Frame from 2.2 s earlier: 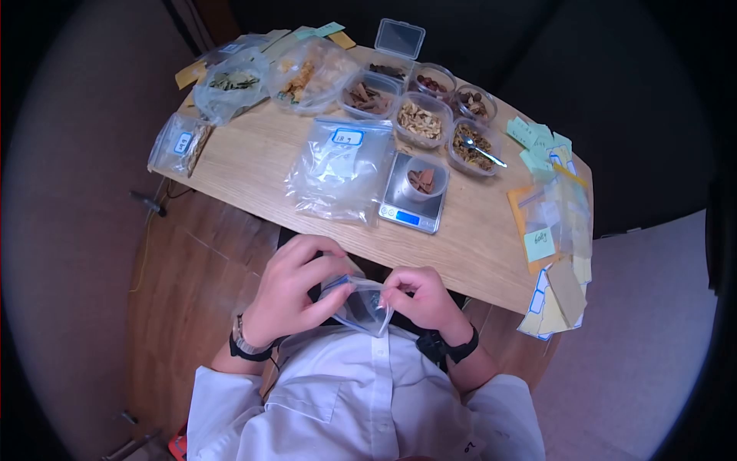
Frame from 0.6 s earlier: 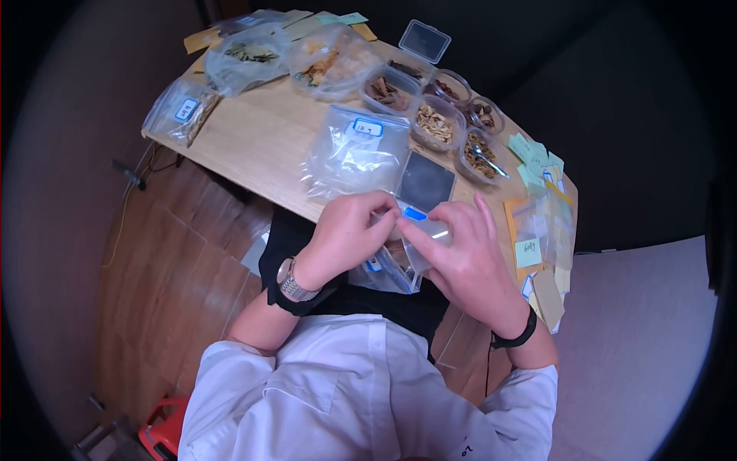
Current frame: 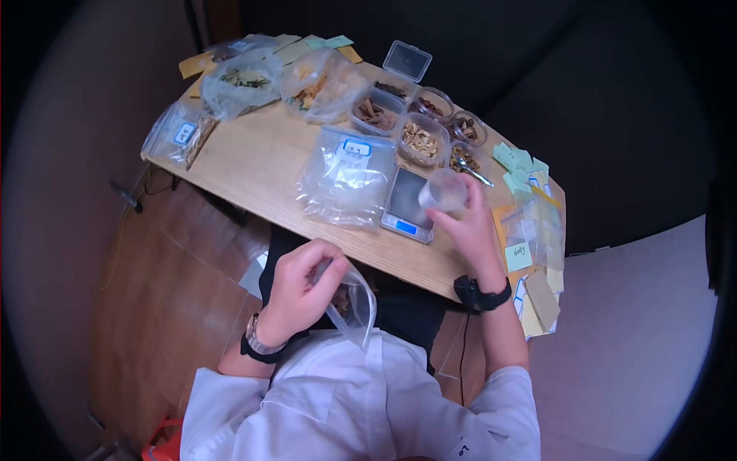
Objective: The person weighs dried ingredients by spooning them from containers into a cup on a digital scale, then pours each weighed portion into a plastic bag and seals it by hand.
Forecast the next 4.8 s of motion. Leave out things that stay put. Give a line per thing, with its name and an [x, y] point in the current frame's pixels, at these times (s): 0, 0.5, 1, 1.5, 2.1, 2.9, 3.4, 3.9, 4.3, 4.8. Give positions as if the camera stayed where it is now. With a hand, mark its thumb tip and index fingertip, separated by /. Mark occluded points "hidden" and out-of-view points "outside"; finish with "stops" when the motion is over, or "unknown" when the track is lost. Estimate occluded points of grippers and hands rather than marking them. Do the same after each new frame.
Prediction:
clear zip bag with blue label: [351, 302] [330, 291] [370, 283] [377, 287] [381, 287] [362, 289] [354, 291] [348, 290] [360, 294] [356, 293]
small clear plastic cup: [443, 192] [427, 189] stops
left hand: [345, 266]/[341, 265] [314, 250]/[312, 254] [360, 304]/[350, 238] [357, 283]/[358, 264] [342, 279]/[347, 280] [335, 279]/[340, 277] [321, 273]/[328, 270] [324, 279]/[331, 271] [340, 282]/[345, 274] [343, 276]/[350, 273]
right hand: [432, 211]/[459, 175] [416, 264]/[441, 217] [396, 291]/[392, 270] [419, 292]/[416, 288] [423, 292]/[424, 288] [399, 297]/[400, 292] [393, 293]/[395, 288] [372, 285]/[379, 278] [380, 294]/[387, 284] [376, 289]/[376, 283]

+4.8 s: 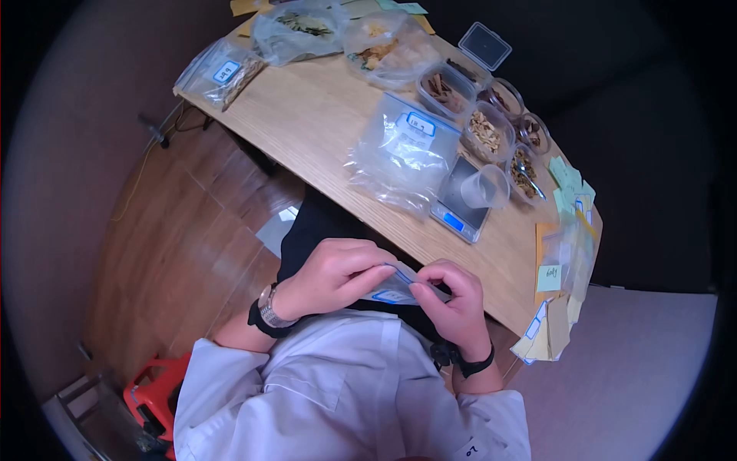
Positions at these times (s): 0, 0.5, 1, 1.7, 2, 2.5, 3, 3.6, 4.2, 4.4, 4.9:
clear zip bag with blue label: [395, 288] [393, 279] [395, 282] [409, 286] [411, 278] [404, 282] [401, 291] [392, 327] [407, 315] [422, 317] [471, 333]
left hand: [386, 268]/[394, 266] [350, 276]/[348, 272] [371, 272]/[368, 261] [399, 268]/[399, 264] [393, 265]/[391, 263] [395, 275]/[395, 269] [397, 284]/[390, 278] [368, 322]/[351, 319] [371, 320]/[357, 318] [397, 327]/[388, 323] [445, 341]/[444, 333]
right hand: [415, 287]/[418, 281] [431, 275]/[435, 271] [426, 278]/[430, 272] [422, 282]/[425, 278] [411, 283]/[416, 279] [408, 282]/[413, 275] [404, 289]/[407, 286] [420, 324]/[423, 324] [474, 308]/[482, 298] [448, 320]/[454, 307] [478, 347]/[493, 346]

